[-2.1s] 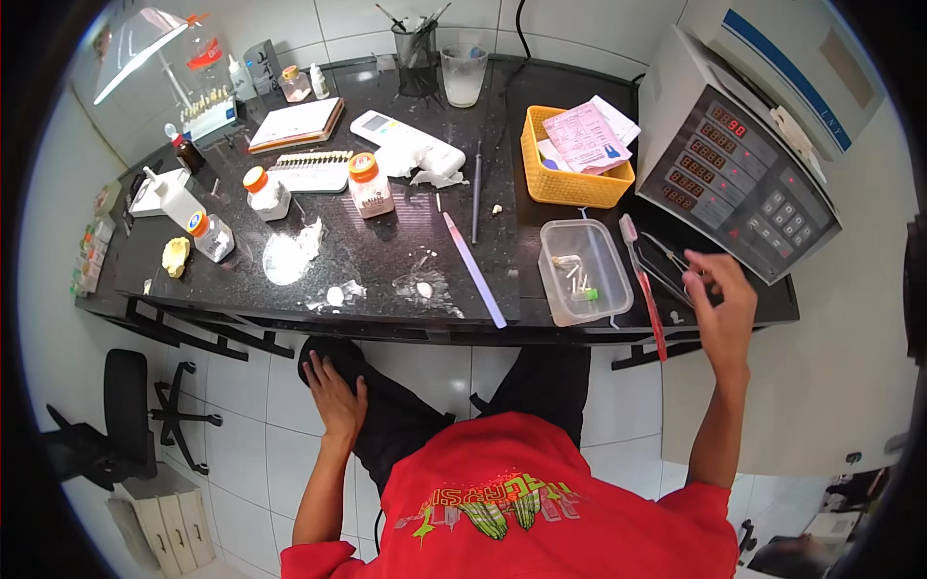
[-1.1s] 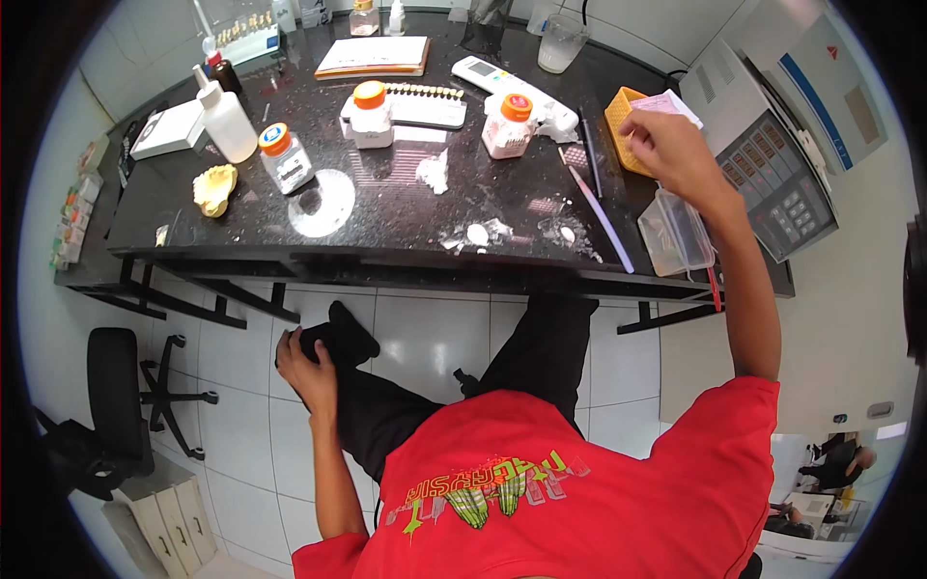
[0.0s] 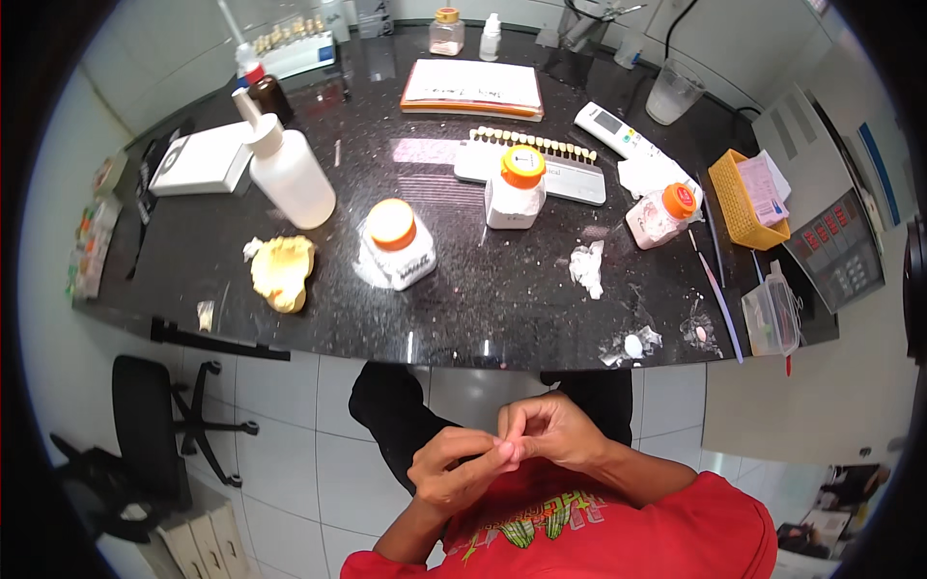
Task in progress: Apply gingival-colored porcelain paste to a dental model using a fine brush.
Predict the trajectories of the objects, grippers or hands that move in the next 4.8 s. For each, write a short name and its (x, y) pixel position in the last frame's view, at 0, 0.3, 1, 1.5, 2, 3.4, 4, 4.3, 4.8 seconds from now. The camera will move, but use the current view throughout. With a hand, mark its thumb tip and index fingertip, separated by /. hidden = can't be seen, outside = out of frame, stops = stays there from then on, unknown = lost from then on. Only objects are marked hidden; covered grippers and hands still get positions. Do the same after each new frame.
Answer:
small ivory dental crown: hidden hidden hidden (517, 401) (517, 403) hidden (539, 356) stops
left hand: (515, 452)/(508, 444) (470, 429)/(471, 428) (472, 415)/(490, 413) (542, 414)/(567, 381) (535, 405)/(521, 315) (557, 384)/(567, 364) (561, 357)/(558, 345) (554, 359)/(552, 347) (550, 355)/(550, 342)
right hand: (509, 454)/(517, 453) (482, 434)/(478, 435) (537, 355)/(549, 332) (580, 463)/(582, 438) (560, 426)/(560, 386) (562, 398)/(583, 383) (638, 334)/(618, 329) (657, 346)/(611, 336) (555, 430)/(572, 402)

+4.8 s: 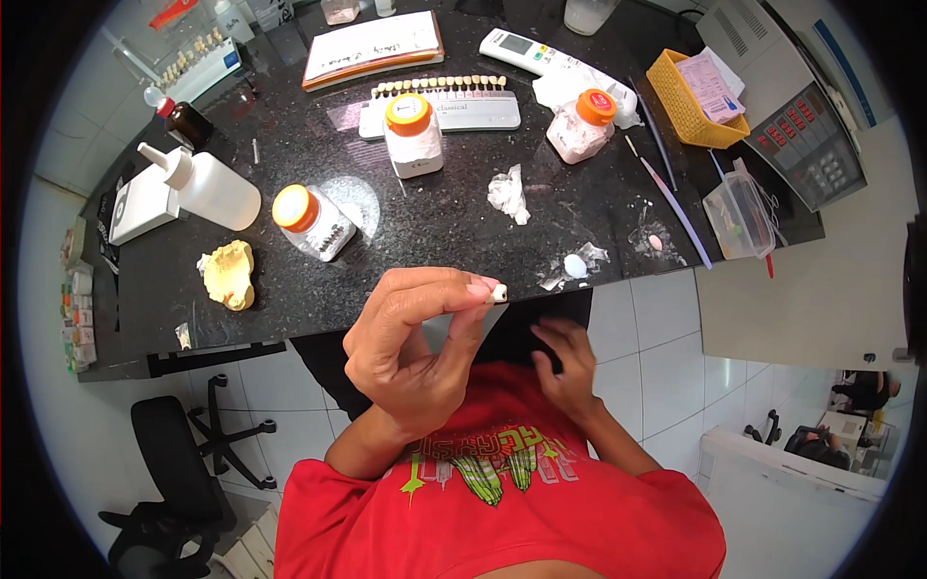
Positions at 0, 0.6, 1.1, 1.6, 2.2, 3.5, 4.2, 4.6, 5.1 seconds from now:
small ivory dental crown: (498, 294) (503, 302) (510, 340) (505, 339) (499, 338) (551, 252) (521, 266) stops
yellow plaster dental model: (229, 275) (229, 275) (229, 275) (229, 275) (227, 278) (520, 305) (522, 312) stops
left hand: (483, 296)/(472, 286) (488, 302)/(477, 299) (492, 334)/(490, 336) (395, 347)/(302, 332) (255, 297)/(199, 264) (471, 298)/(505, 221) (482, 299)/(509, 229) (490, 292)/(518, 232) (484, 290)/(516, 233)
right hand: (535, 362)/(545, 332) (558, 378)/(560, 375) (550, 358)/(547, 323) (509, 326)/(506, 318) (504, 337)/(508, 327) (568, 263)/(570, 239) (532, 271)/(537, 249) (535, 263)/(535, 247) (527, 272)/(528, 253)

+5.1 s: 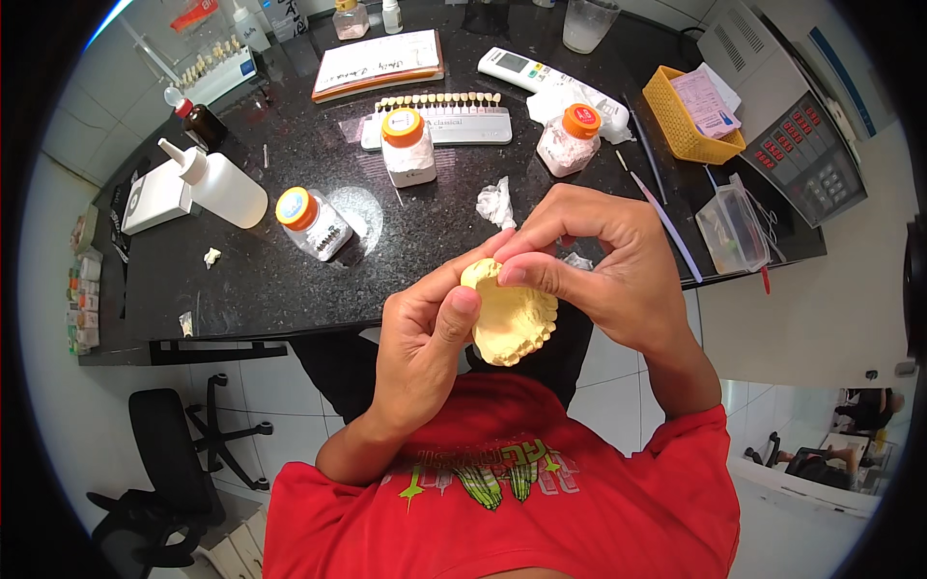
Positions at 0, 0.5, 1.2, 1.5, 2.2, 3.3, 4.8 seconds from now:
small ivory dental crown: (505, 268) (500, 270) (476, 269) (466, 269) (469, 290) (469, 300) (454, 316)
yellow plaster dental model: (510, 313) (502, 310) (496, 309) (488, 296) (499, 308) (502, 318) (468, 303)
left hand: (465, 289)/(502, 240) (460, 285)/(496, 235) (477, 304)/(481, 229) (441, 294)/(465, 225) (477, 305)/(457, 260) (472, 305)/(460, 279) (469, 337)/(448, 253)
right hand: (507, 275)/(510, 257) (521, 272)/(522, 252) (507, 283)/(512, 256) (502, 359)/(524, 228) (485, 364)/(507, 256) (487, 375)/(511, 268) (472, 336)/(488, 294)

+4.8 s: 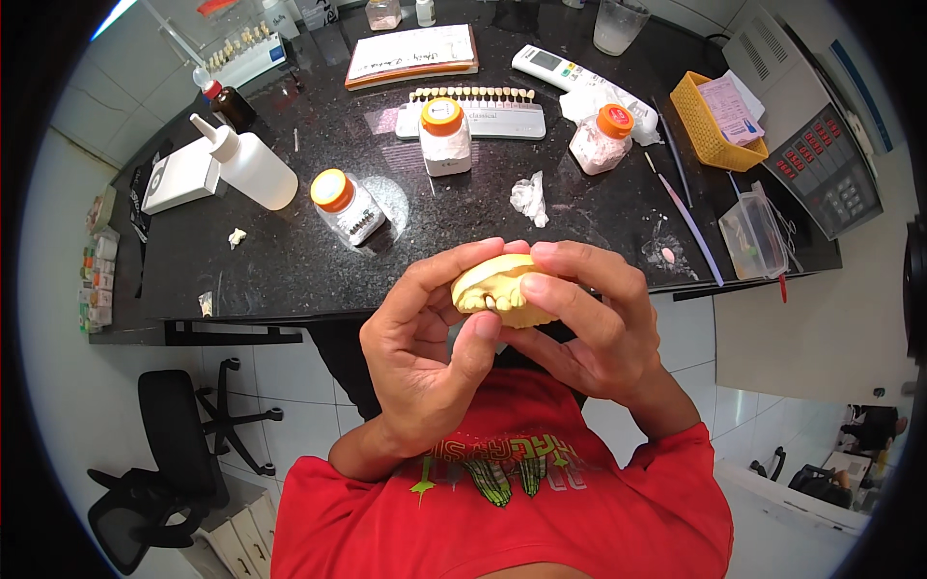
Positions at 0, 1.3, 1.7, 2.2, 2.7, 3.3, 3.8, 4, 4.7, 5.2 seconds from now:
small ivory dental crown: (490, 303) (410, 241) hidden hidden hidden hidden hidden hidden (463, 227) (560, 231)
yellow plaster dental model: (503, 291) (421, 262) (466, 253) (477, 245) (473, 245) (476, 255) (480, 239) (481, 237) (479, 240) (569, 242)
dark-handled fine brush: (675, 153) (675, 153) (675, 153) (701, 159) (669, 79) (627, 9) (760, 186) (656, 258) (627, 273) (645, 239)
left hand: (504, 324)/(486, 241) (413, 246)/(415, 216) (463, 228)/(458, 217) (468, 221)/(466, 211) (461, 223)/(473, 210) (462, 236)/(480, 221) (475, 233)/(469, 189) (510, 264)/(481, 182) (497, 281)/(487, 190) (587, 294)/(536, 177)
right hand: (503, 325)/(527, 281) (752, 249)/(753, 219) (741, 167)/(738, 160) (699, 147)/(696, 133) (743, 5)/(733, 7) outside (751, 177)/(748, 167) (630, 257)/(633, 236) (614, 273)/(606, 251) (576, 301)/(607, 199)

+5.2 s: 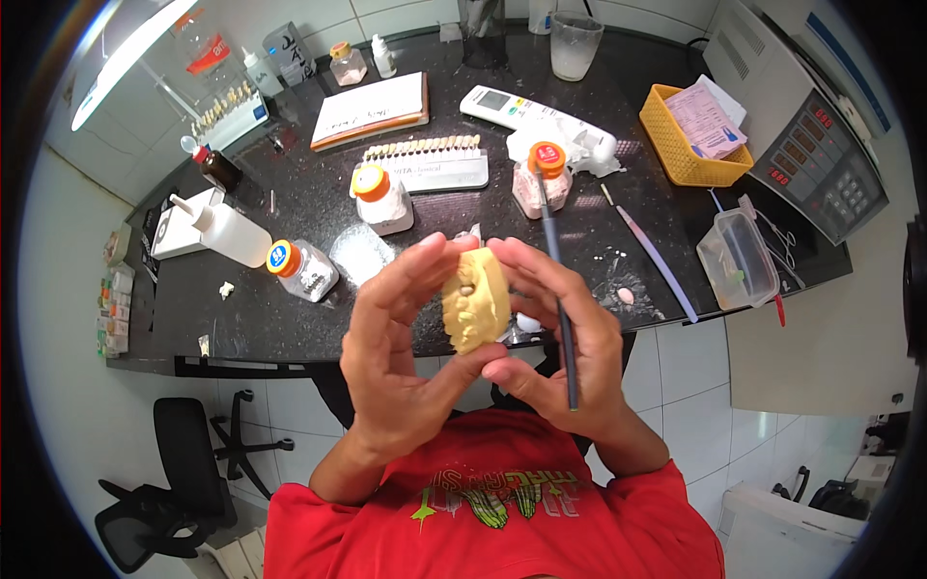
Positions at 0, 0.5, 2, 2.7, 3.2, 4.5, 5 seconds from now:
small ivory dental crown: (466, 289) hidden (610, 321) (610, 316) (604, 313) (473, 318) (469, 325)
yellow plaster dental model: (477, 300) (568, 277) (622, 328) (617, 325) (612, 318) (585, 263) (588, 262)
dark-handled fine brush: (561, 289) (624, 256) (678, 301) (667, 294) (670, 290) (630, 266) (634, 277)
left hand: (505, 348)/(432, 241) (563, 326)/(540, 267) (595, 312)/(593, 307) (599, 305)/(592, 319) (604, 312)/(592, 312) (456, 327)/(467, 299) (455, 335)/(467, 303)
right hand: (490, 356)/(520, 250) (554, 332)/(578, 227) (598, 373)/(631, 270) (594, 372)/(623, 263) (586, 365)/(621, 264) (588, 293)/(612, 245) (594, 295)/(618, 263)

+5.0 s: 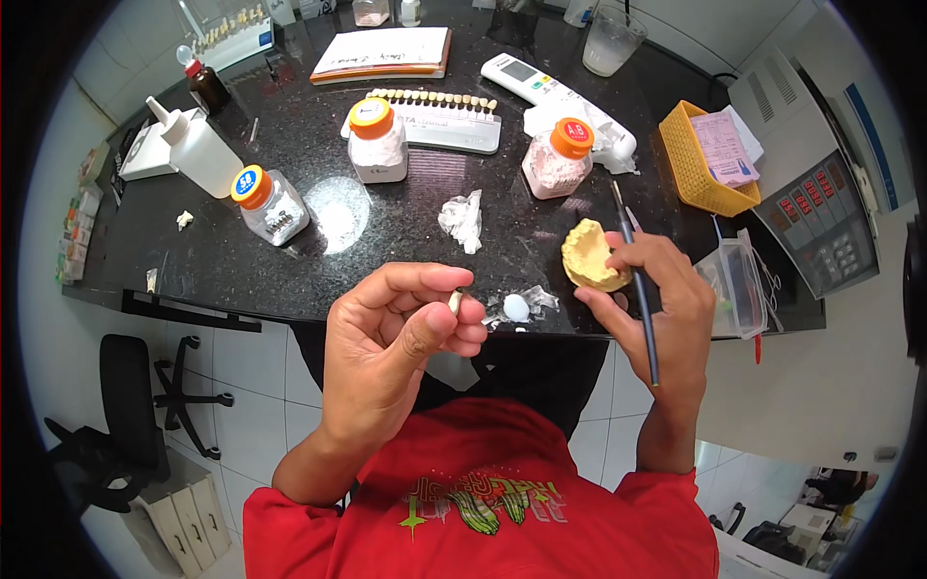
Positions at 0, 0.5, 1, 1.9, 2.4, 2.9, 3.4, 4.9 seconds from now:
small ivory dental crown: (455, 301) (497, 343) (571, 364) (571, 358) (570, 354) (570, 355) (569, 353) (583, 350)
yellow plaster dental model: (594, 256) (577, 248) stops
dark-handled fine brush: (639, 282) (721, 310) (688, 358) (690, 353) (687, 354) (687, 355) (692, 356) (648, 384)
left hand: (438, 311)/(456, 275) (484, 351)/(492, 312) (565, 375)/(573, 344) (564, 368)/(573, 336) (562, 364)/(572, 335) (560, 363)/(573, 335) (557, 361)/(569, 333) (576, 359)/(575, 327)
right hand: (588, 293)/(622, 264) (694, 302)/(696, 262) (662, 343)/(672, 326) (658, 341)/(669, 328) (656, 342)/(669, 329) (656, 346)/(670, 332) (662, 346)/(675, 332) (636, 392)/(646, 376)

